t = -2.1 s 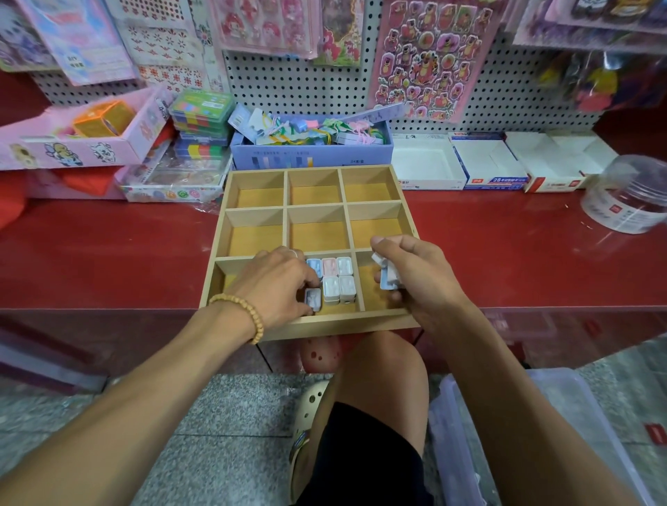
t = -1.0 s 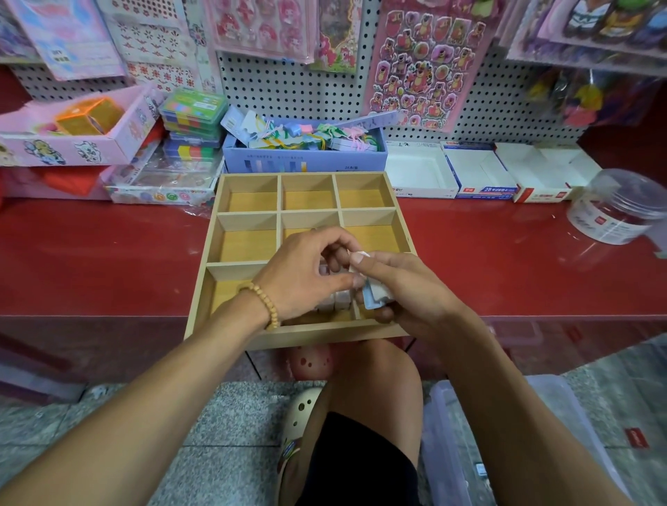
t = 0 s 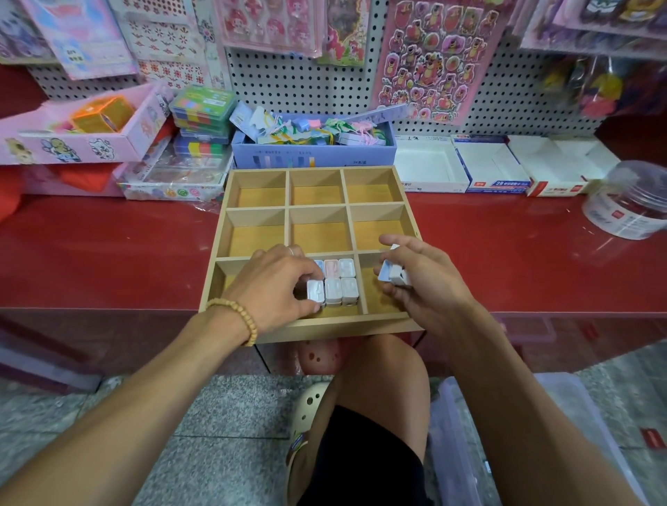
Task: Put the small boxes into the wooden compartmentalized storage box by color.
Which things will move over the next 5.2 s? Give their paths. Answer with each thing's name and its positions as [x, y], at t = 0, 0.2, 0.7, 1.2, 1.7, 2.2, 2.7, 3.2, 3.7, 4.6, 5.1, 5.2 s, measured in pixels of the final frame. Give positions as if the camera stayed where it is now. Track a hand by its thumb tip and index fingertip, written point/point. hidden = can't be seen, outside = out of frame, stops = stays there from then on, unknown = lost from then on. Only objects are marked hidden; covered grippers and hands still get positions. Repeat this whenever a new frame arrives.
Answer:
small light blue box: [386, 272] [386, 271] [378, 270] [365, 254] [348, 252] [298, 295] [301, 298] [302, 295] hidden hidden hidden hidden
small white box: hidden hidden hidden hidden hidden [380, 250] [377, 253] [375, 257] [354, 253] [301, 280] [301, 290] [301, 289]
left hand: [326, 303]/[327, 269] [329, 299]/[330, 264] [382, 285]/[379, 254] [368, 272]/[360, 252] [354, 270]/[357, 245] [301, 309]/[307, 279] [311, 311]/[304, 294] [316, 306]/[307, 288] [356, 259]/[360, 241] [313, 299]/[308, 271] stops
right hand: [382, 255]/[375, 239] [383, 254]/[376, 238] [372, 250]/[367, 238] [384, 250]/[382, 242] [352, 245]/[344, 252] [369, 256]/[369, 245] [375, 244]/[375, 251] [373, 258]/[379, 255] [359, 246]/[357, 251] [395, 233]/[384, 246] [386, 267]/[378, 249] [382, 267]/[376, 250]

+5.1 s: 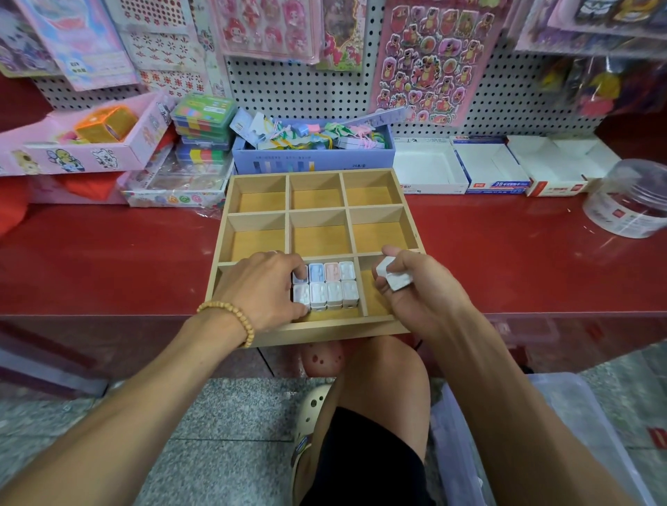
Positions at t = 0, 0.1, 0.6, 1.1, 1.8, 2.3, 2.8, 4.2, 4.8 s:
small white box: [386, 267] [385, 267] [360, 280] [367, 265] [409, 277] [417, 271] hidden hidden hidden
small white box: hidden hidden hidden hidden [467, 270] [471, 269] [445, 261] hidden hidden
small white box: hidden hidden hidden hidden [475, 288] [488, 296] [469, 290] [441, 269] [423, 264]
left hand: [314, 305]/[309, 271] [312, 303]/[306, 273] [350, 292]/[354, 252] [366, 283]/[371, 259] [417, 283]/[408, 264] [416, 269]/[413, 260] [454, 278]/[459, 249] [449, 295]/[455, 260] [430, 280]/[432, 258]
right hand: [386, 270]/[377, 253] [382, 270]/[375, 253] [357, 267]/[356, 260] [379, 256]/[377, 275] [470, 267]/[455, 262] [468, 264]/[466, 274] [455, 256]/[451, 279] [446, 265]/[439, 267] [430, 262]/[433, 269]

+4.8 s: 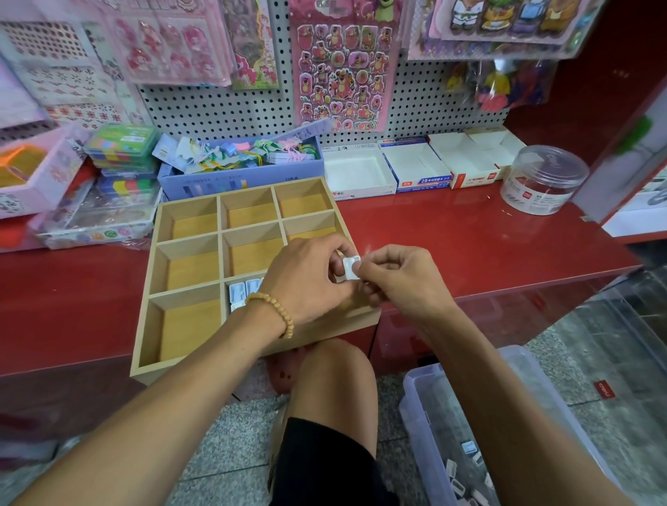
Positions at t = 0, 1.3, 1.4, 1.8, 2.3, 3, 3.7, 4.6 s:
small white box: [352, 267] hidden hidden [319, 278] stops
left hand: [356, 282]/[356, 260] [332, 271]/[318, 274] [340, 266]/[323, 265] [410, 303]/[406, 311] [516, 470]/[521, 476] [448, 433]/[421, 408] [441, 436]/[411, 406] [448, 438]/[413, 405]
right hand: [354, 265]/[358, 270] [415, 263]/[407, 261] [419, 263]/[410, 260] [466, 273]/[456, 271] [559, 390]/[553, 399] [444, 441]/[442, 427] outside/[419, 464] [429, 455]/[430, 443]

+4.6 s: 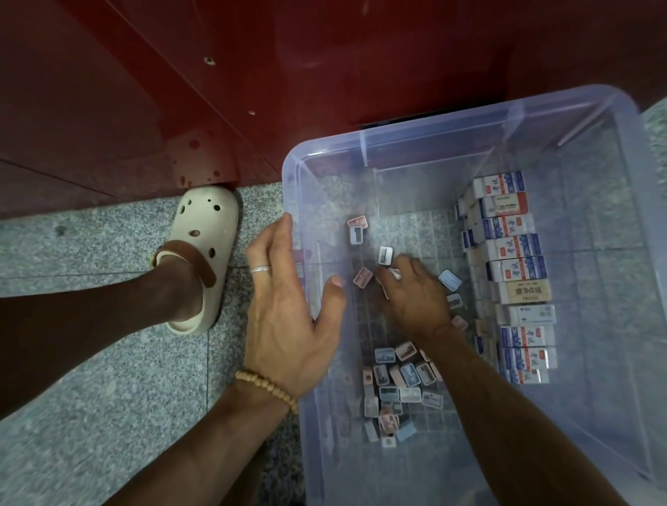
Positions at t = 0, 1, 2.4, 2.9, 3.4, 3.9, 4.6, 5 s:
left hand: [338, 273]/[287, 211] [292, 28]/outside unknown
right hand: [376, 288]/[383, 273] outside/[462, 19] unknown

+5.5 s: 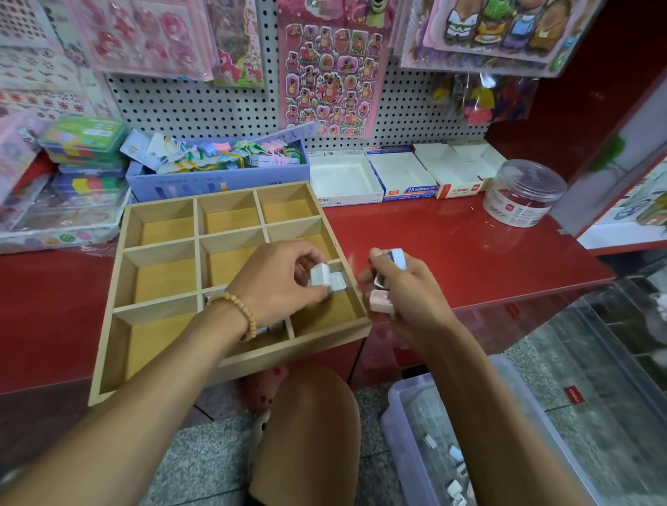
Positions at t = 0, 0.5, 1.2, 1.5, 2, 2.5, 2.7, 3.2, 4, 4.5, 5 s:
small white box: [320, 275] [338, 301] [346, 300] stops
small pink box: [381, 302] [394, 313] [384, 308] [364, 303] [327, 283] [324, 302] [330, 305] stops
small light blue box: [396, 259] [407, 273] [404, 269] [384, 260] [361, 283] [402, 278] [403, 285] [385, 289] [351, 293] [322, 284] [315, 306]
small white box: hidden hidden hidden hidden hidden hidden hidden hidden [370, 311] [391, 291] [391, 291]
small white box: hidden hidden hidden hidden hidden hidden hidden hidden [384, 339] [400, 319] [405, 325]
left hand: [332, 289]/[328, 267] [349, 309]/[342, 282] [346, 290]/[347, 274] [372, 316]/[371, 293] [334, 303]/[337, 263] [325, 308]/[332, 283] [333, 306]/[334, 295] [345, 273]/[346, 271] [346, 295]/[356, 282] [329, 300]/[333, 275] [318, 306]/[320, 289]
right hand: [369, 249]/[365, 266] [382, 268]/[381, 282] [379, 262]/[372, 278] [358, 255]/[356, 271] [332, 275]/[322, 298] [375, 269]/[378, 285] [377, 276]/[379, 296] [359, 282]/[370, 306] [354, 284]/[343, 304] [385, 277]/[362, 269] [384, 288]/[374, 282]

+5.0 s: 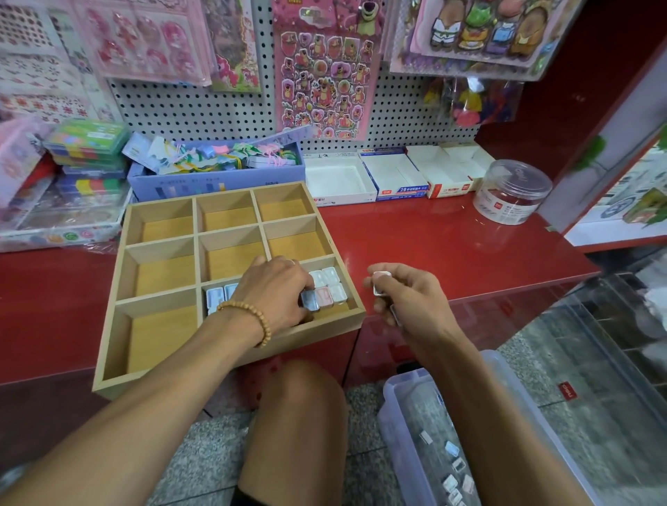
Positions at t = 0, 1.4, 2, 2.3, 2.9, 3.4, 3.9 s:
small white box: [381, 283] [331, 276] [299, 300] [296, 302] hidden hidden hidden
small white box: [395, 315] [370, 313] [386, 310] [386, 313] [384, 309] [356, 289] [354, 273]
left hand: [313, 299]/[314, 283] [339, 295]/[335, 267] [306, 299]/[306, 275] [300, 298]/[300, 285] [354, 291]/[344, 276] [364, 305]/[358, 278] [359, 287]/[361, 264]
right hand: [376, 280]/[365, 275] [338, 273]/[331, 282] [369, 273]/[361, 276] [368, 276]/[362, 279] [397, 243]/[361, 260] [380, 253]/[352, 273] [352, 267]/[359, 281]

